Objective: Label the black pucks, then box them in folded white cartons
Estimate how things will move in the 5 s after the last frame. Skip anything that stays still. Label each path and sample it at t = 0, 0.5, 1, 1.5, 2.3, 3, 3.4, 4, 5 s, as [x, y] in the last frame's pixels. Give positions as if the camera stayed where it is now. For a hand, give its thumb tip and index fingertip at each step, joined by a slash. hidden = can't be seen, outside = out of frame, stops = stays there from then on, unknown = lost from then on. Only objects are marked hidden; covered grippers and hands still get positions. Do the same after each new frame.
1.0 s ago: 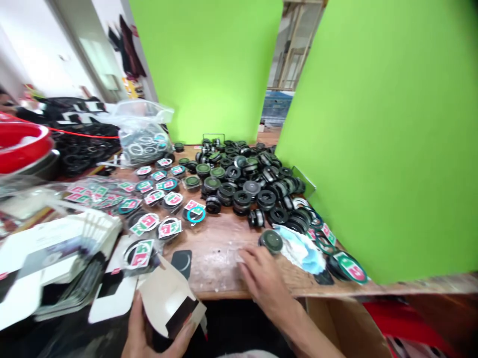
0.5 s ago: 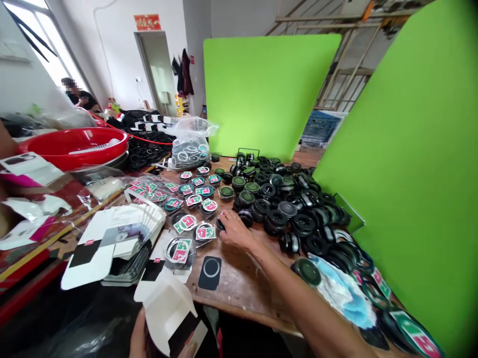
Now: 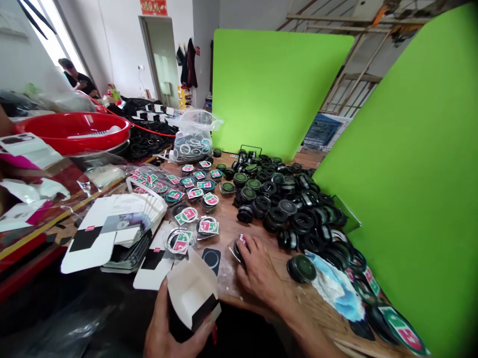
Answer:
white and black folding carton: [192, 298] [230, 265] [225, 276] [232, 277] [236, 279] [236, 273] [237, 273] [241, 266] [272, 242]
bagged black puck with label: [240, 249] [281, 237] [250, 274] [242, 267] [250, 259] [255, 254] [233, 276] [240, 268] [269, 239]
white and black folding carton: [111, 229] [111, 229] [111, 229] [111, 229] [111, 229] [111, 229] [111, 229] [111, 229] [117, 222]
left hand: [204, 311]/[168, 277] [230, 281]/[212, 244] [233, 294]/[232, 254] [232, 294]/[230, 256] [243, 288]/[228, 254] [234, 287]/[222, 255] [241, 286]/[221, 260] [248, 283]/[225, 249] [135, 231]/[101, 217]
right hand: [240, 264]/[235, 241] [277, 253]/[273, 236] [244, 308]/[244, 287] [240, 267]/[232, 254] [240, 266]/[232, 261] [264, 251]/[262, 238] [238, 283]/[237, 271] [252, 275]/[254, 279] [248, 302]/[242, 290]

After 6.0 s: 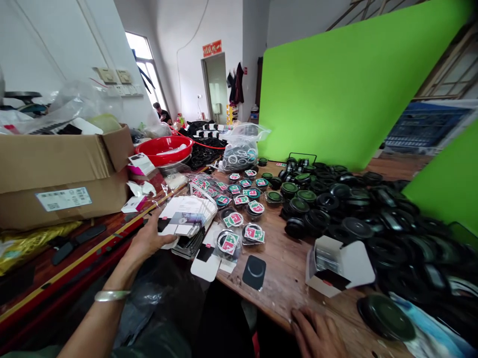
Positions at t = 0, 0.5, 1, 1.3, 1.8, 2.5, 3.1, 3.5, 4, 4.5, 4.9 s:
white and black folding carton: [182, 221] [237, 262] [281, 323] [288, 356] [266, 334] [270, 354] outside outside [264, 333] [202, 296] [205, 299]
bagged black puck with label: [253, 236] [253, 236] [253, 236] [253, 236] [253, 236] [253, 236] [253, 236] [253, 236] [253, 236] [253, 236] [255, 245]
left hand: [173, 233]/[163, 209] [214, 288]/[200, 248] [277, 352]/outside outside [265, 323]/[251, 275] [267, 344]/[267, 321] [286, 355]/[292, 343] [286, 349]/[295, 346] [244, 270]/[252, 270] [214, 303]/[194, 275] [214, 311]/[195, 280]

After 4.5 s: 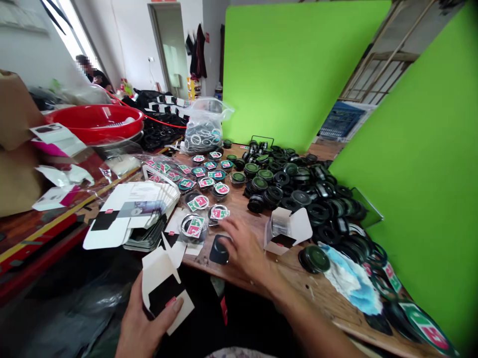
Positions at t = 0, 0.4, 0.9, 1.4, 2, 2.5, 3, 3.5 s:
white and black folding carton: [165, 288] [169, 290] [193, 277] [235, 260] [242, 264] [242, 257] [244, 221] [255, 216]
bagged black puck with label: [219, 215] [221, 225] [226, 237] [257, 260] [248, 267] [234, 255] [240, 228] [251, 218]
left hand: [179, 291]/[155, 268] [179, 299]/[156, 273] [204, 288]/[175, 259] [245, 276]/[230, 239] [247, 276]/[236, 242] [238, 272]/[224, 244] [255, 238]/[227, 213] [244, 324]/[253, 307]
right hand: [222, 244]/[214, 227] [224, 239]/[222, 217] [225, 247]/[226, 226] [262, 279]/[249, 254] [245, 262]/[232, 248] [235, 272]/[230, 268] [265, 294]/[253, 284] [268, 282]/[263, 275]

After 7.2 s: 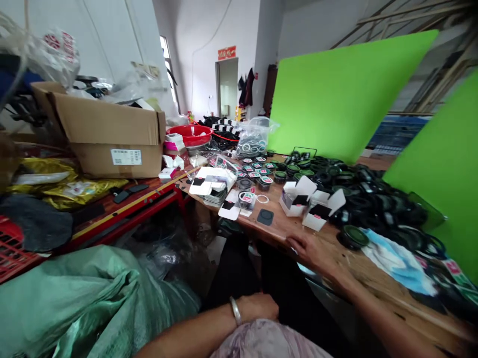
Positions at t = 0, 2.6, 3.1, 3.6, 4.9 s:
left hand: [283, 326]/[279, 323] [173, 174]/[163, 174] unknown

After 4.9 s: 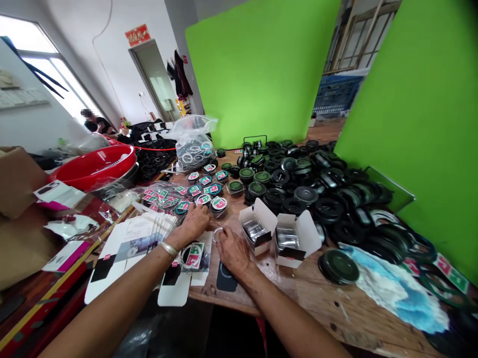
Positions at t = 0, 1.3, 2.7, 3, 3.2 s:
clear packet with red-green label and white ring: [217, 234] [252, 326] hidden hidden [371, 292]
left hand: [210, 222]/[209, 221] [244, 302]/[242, 297] [199, 221]/[194, 215] [200, 224]/[195, 213] [201, 225]/[197, 213]
right hand: [218, 242]/[218, 235] [246, 312]/[260, 323] unknown

